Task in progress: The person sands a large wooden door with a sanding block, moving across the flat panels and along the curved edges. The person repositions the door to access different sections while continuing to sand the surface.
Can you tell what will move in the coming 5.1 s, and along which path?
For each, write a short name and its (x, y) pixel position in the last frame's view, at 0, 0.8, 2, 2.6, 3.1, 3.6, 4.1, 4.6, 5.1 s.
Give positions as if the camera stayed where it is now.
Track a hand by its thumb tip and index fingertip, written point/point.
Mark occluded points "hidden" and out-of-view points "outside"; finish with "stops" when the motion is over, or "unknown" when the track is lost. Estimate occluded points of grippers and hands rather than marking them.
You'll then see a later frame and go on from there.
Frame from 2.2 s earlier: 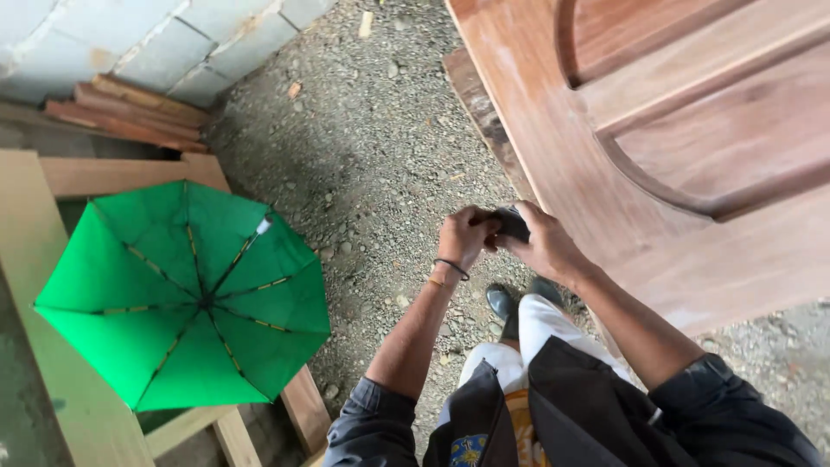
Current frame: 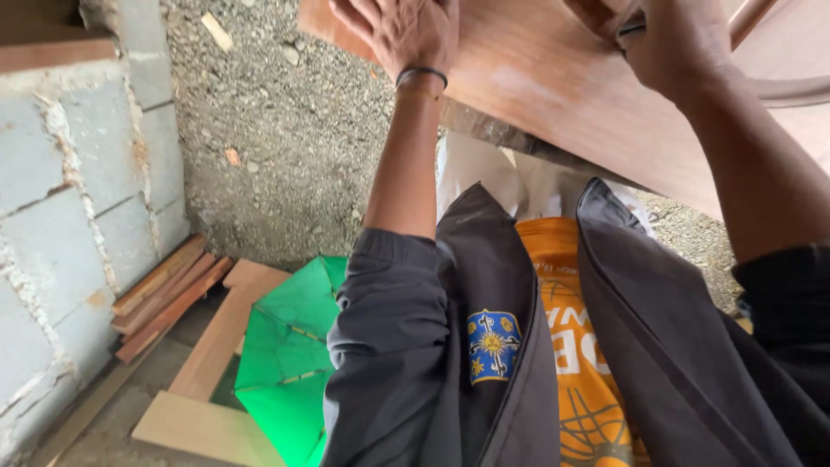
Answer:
dark folded sandpaper block: (632, 29) (638, 27) (645, 26) (646, 34) (645, 36) (597, 7) outside outside outside
right hand: (639, 25)/(647, 12) (629, 38)/(660, 32) (650, 32)/(652, 46) (649, 40)/(643, 45) (631, 40)/(637, 48) (601, 14)/(598, 15) outside outside outside

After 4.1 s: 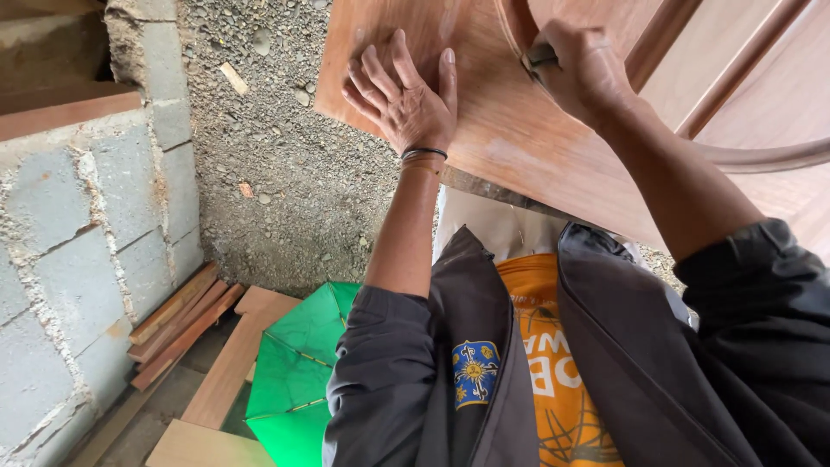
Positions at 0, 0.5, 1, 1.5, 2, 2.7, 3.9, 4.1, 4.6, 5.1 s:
dark folded sandpaper block: (539, 56) (523, 15) (524, 18) (572, 92) (552, 81) (529, 43) (522, 14) (515, 10) (524, 25) (533, 48)
right hand: (556, 64)/(542, 65) (530, 12)/(535, 15) (527, 13)/(526, 18) (566, 85)/(562, 86) (558, 81)/(551, 72) (533, 49)/(542, 57) (531, 15)/(542, 30) (521, 13)/(523, 24) (532, 22)/(539, 43) (536, 48)/(540, 64)

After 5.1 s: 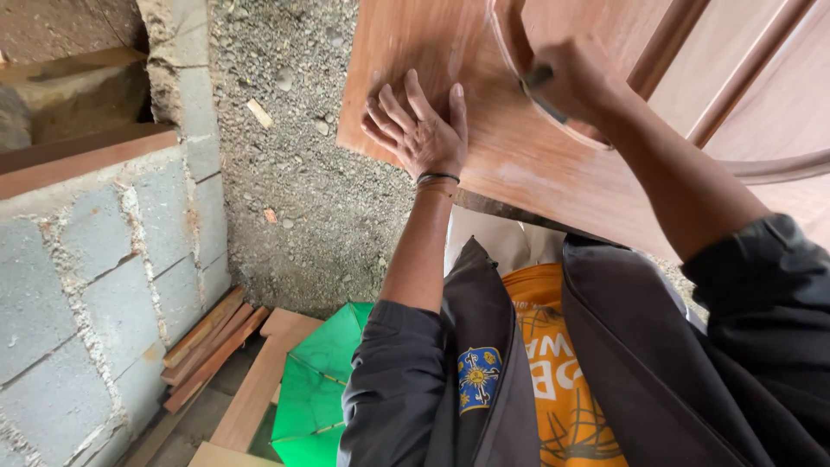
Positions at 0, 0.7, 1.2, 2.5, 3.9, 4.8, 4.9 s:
dark folded sandpaper block: (537, 79) (509, 11) (513, 10) (555, 15) (516, 42) (499, 9) (495, 8)
right hand: (540, 79)/(544, 93) (510, 14)/(515, 20) (504, 16)/outside (564, 3)/outside (508, 3)/(522, 11) (503, 9)/(514, 21) (502, 17)/(507, 4)

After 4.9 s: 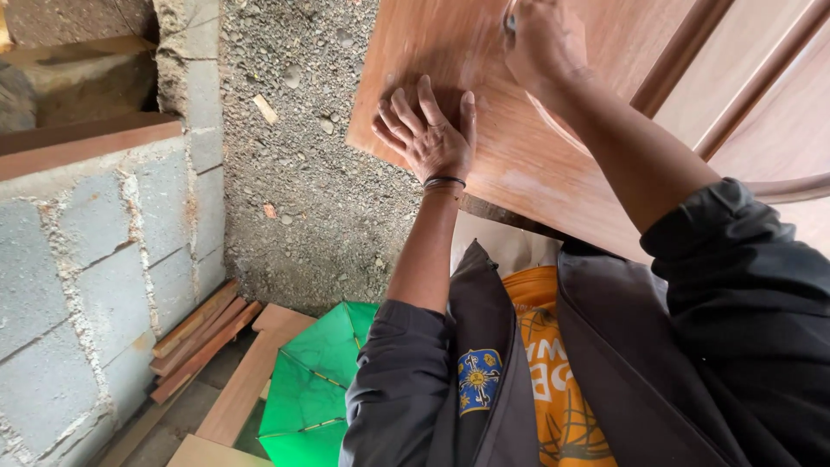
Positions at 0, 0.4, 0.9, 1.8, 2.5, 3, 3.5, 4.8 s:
dark folded sandpaper block: (510, 22) (514, 30) (549, 54) (599, 140) (535, 79) (547, 43) (528, 45) (590, 138)
right hand: (515, 31)/(521, 19) (520, 38)/(516, 25) (551, 57)/(561, 76) (603, 139)/(603, 154) (550, 80)/(546, 101) (535, 38)/(551, 49) (517, 31)/(525, 27) (596, 138)/(592, 149)

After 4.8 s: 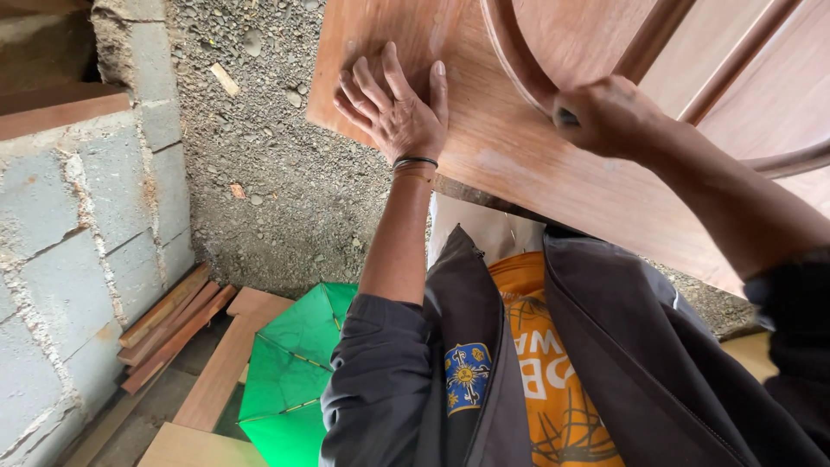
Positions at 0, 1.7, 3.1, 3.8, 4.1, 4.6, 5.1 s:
dark folded sandpaper block: (565, 117) hidden (646, 83) (571, 114) (515, 46) outside (505, 2)

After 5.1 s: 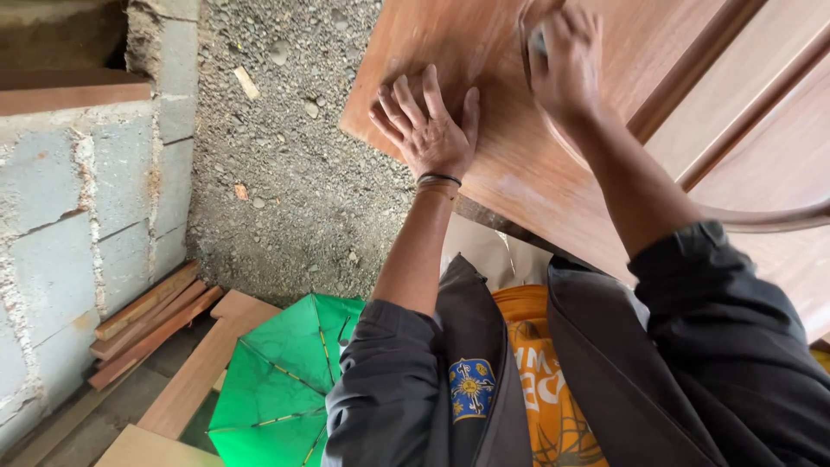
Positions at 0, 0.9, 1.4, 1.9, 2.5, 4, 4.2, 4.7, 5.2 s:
dark folded sandpaper block: (538, 43) (542, 44) (547, 8) (542, 9) (546, 6) (540, 33) (561, 15) (542, 7) (550, 5)
right hand: (545, 37)/(542, 38) (553, 42)/(547, 47) (547, 14)/(555, 3) (541, 13)/(545, 7) (543, 10)/(553, 5) (551, 35)/(554, 26) outside (544, 2)/outside (543, 9)/(551, 3)

